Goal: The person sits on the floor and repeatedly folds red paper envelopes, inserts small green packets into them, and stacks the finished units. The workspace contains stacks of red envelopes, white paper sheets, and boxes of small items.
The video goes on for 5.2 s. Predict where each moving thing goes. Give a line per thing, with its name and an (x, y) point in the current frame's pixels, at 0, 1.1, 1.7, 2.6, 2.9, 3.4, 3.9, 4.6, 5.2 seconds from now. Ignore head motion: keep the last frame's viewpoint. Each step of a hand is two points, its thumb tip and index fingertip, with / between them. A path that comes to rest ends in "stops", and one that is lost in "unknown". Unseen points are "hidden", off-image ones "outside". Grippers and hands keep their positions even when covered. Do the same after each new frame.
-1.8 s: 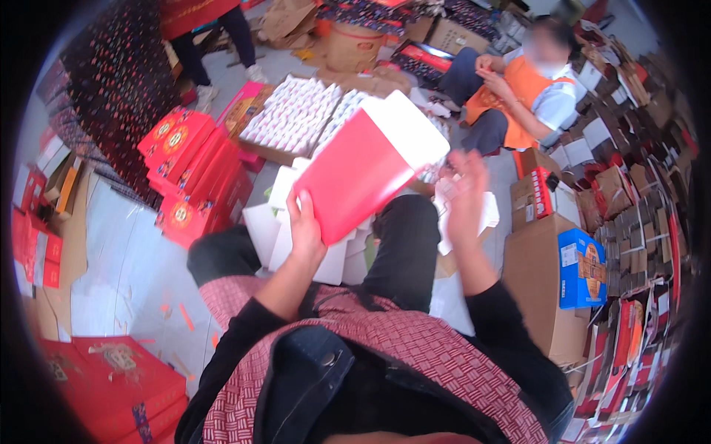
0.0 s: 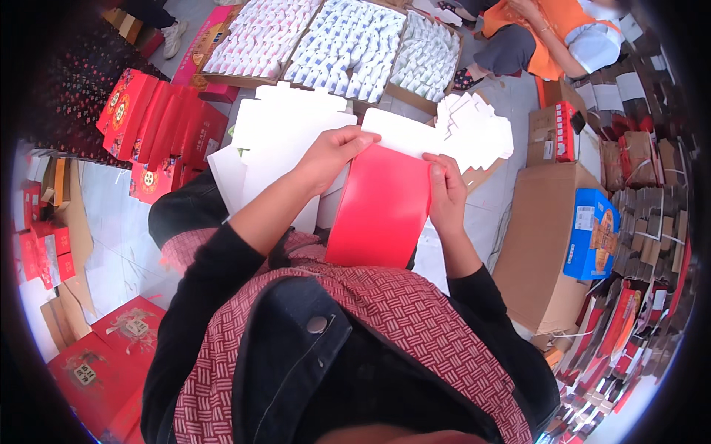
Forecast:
red paper gift box: (383, 200) (388, 206) (391, 210) (387, 210) (381, 209) (378, 210) (259, 78) (137, 193) (141, 180)
left hand: (369, 139)/(380, 140) (372, 153)/(376, 138) (388, 161)/(386, 132) (382, 159)/(379, 145) (393, 167)/(384, 134) (381, 159)/(379, 142) (224, 116)/(227, 109) (153, 198)/(162, 207) (138, 195)/(144, 201)
right hand: (434, 165)/(430, 156) (407, 155)/(391, 137) (402, 148)/(387, 139) (446, 169)/(438, 161) (441, 173)/(433, 166) (431, 181)/(419, 163) (287, 139)/(284, 122) (277, 157)/(274, 147) (272, 212)/(268, 208)

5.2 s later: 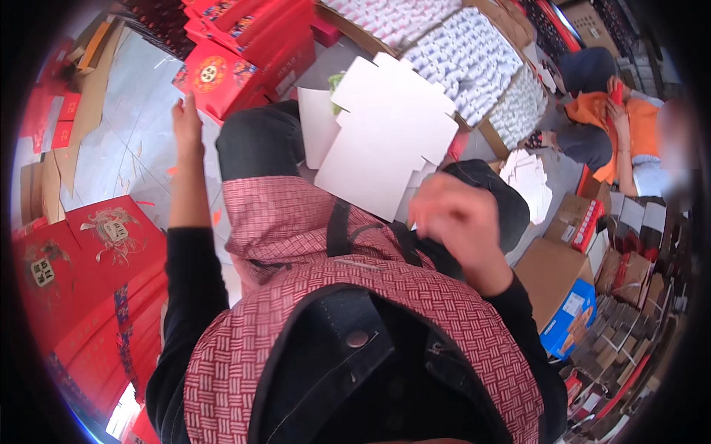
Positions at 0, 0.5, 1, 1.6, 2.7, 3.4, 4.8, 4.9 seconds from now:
red paper gift box: (387, 135) (387, 135) (381, 139) (414, 202) (416, 285) (467, 268) (450, 256) (449, 256)
left hand: (194, 91)/(193, 99) (251, 109)/(246, 106) (315, 140)/(320, 98) (394, 195)/(420, 160) (362, 308)/(366, 296) (447, 252)/(451, 240) (431, 209)/(438, 210) (431, 206)/(439, 208)
right hand: (421, 211)/(415, 204) (370, 204)/(380, 202) (412, 163)/(414, 168) (455, 190)/(451, 168) (422, 160)/(423, 173) (508, 225)/(486, 226) (459, 224)/(448, 197) (464, 227)/(452, 197)

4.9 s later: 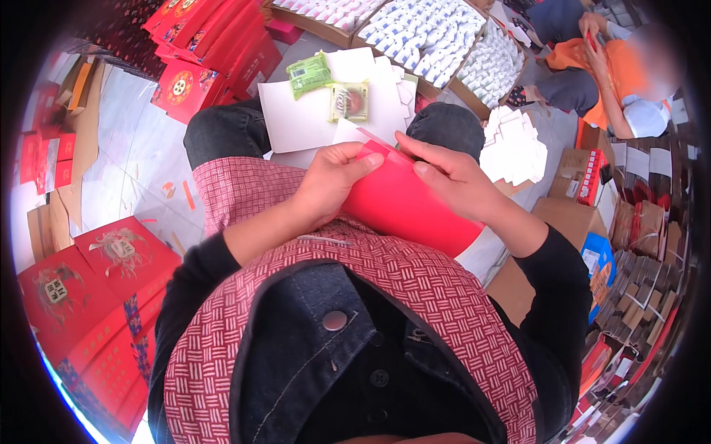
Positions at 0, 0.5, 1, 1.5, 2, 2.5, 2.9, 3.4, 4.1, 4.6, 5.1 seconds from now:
red paper gift box: (409, 204) (403, 201) (401, 202) (434, 148) (471, 111) (467, 101) (465, 103) (463, 100) (459, 94) (465, 99) (468, 101)
left hand: (376, 156)/(387, 156) (376, 154)/(387, 154) (376, 154)/(385, 155) (452, 72)/(445, 68) (455, 162)/(453, 160) (455, 147)/(452, 142) (451, 146)/(450, 141) (456, 150)/(453, 147) (455, 149)/(453, 146) (454, 150)/(452, 147) (454, 157)/(457, 159)
right hand: (417, 170)/(399, 143) (420, 184)/(398, 151) (415, 195)/(392, 156) (470, 199)/(479, 141) (464, 166)/(491, 141) (487, 149)/(486, 131) (490, 150)/(485, 132) (490, 148)/(479, 130) (485, 145)/(482, 127) (482, 165)/(498, 144) (478, 150)/(500, 127)

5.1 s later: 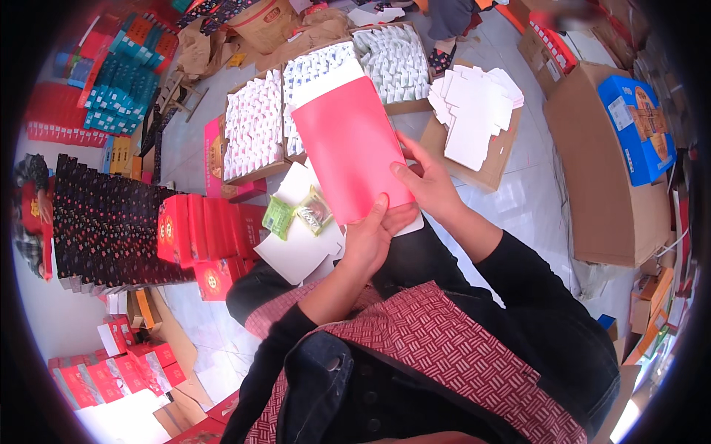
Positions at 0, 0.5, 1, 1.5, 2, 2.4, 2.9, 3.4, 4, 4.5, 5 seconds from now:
red paper gift box: (351, 150) (357, 216) (372, 206) (374, 206) (377, 210) (376, 209) (377, 211) (379, 210) stops
left hand: (382, 198)/(395, 192) (320, 188)/(285, 165) (319, 169)/(319, 152) (317, 166)/(327, 153) (324, 172)/(334, 161) (326, 173)/(309, 158) (332, 173)/(327, 151) (327, 172)/(329, 158) (332, 171)/(336, 160) (350, 178)/(341, 165) (388, 147)/(384, 149)
right hand: (395, 173)/(397, 133) (396, 214)/(392, 171) (387, 144)/(377, 129) (391, 133)/(383, 129) (346, 150)/(345, 149) (350, 153)/(339, 150) (350, 151)/(339, 152) (395, 134)/(387, 131) (385, 136)/(388, 138) (393, 134)/(386, 136) (394, 130)/(391, 137)

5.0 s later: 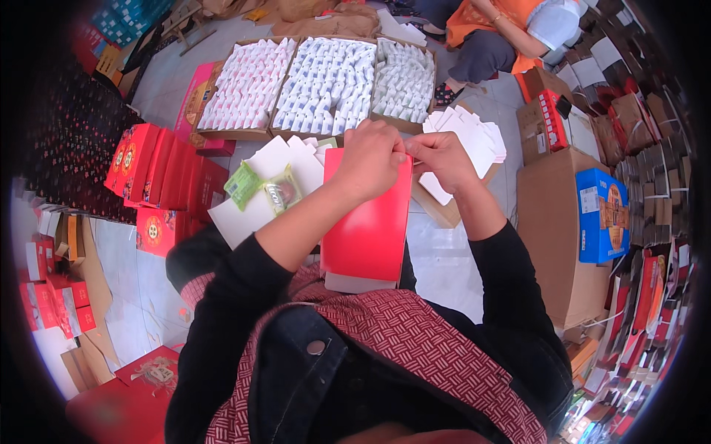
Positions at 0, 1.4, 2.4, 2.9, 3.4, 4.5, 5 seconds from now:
red paper gift box: (367, 216) (369, 220) (273, 196) (250, 170) (260, 177) (365, 254) (374, 225)
white and pink snack packet: hidden hidden (262, 118) (252, 79) (254, 173) hidden hidden
left hand: (396, 157)/(394, 158) (356, 162)/(356, 155) (260, 194)/(249, 190) (210, 172)/(221, 178) (206, 192)/(233, 178) (325, 188)/(351, 185) (348, 164)/(359, 164)
right hand: (407, 144)/(400, 149) (403, 166)/(403, 154) (263, 120)/(262, 120) (278, 73)/(271, 74) (307, 156)/(276, 151) (407, 207)/(400, 192) (415, 176)/(405, 162)

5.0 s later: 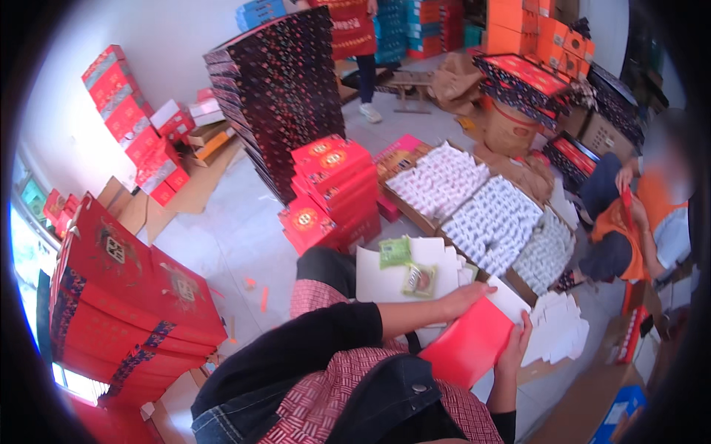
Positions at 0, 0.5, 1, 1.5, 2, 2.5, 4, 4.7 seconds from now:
left hand: (484, 290)/(488, 295) (472, 294)/(479, 297) (478, 297)/(485, 299) (473, 294)/(480, 295) (469, 290)/(477, 278) (478, 297)/(482, 285) (479, 313)/(480, 302) (468, 294)/(469, 296)
right hand: (518, 324)/(517, 312) (513, 323)/(529, 311) (508, 293)/(501, 295) (499, 300)/(491, 296) (495, 306)/(491, 294) (493, 308)/(491, 296) (514, 327)/(510, 327) (508, 332)/(510, 315)

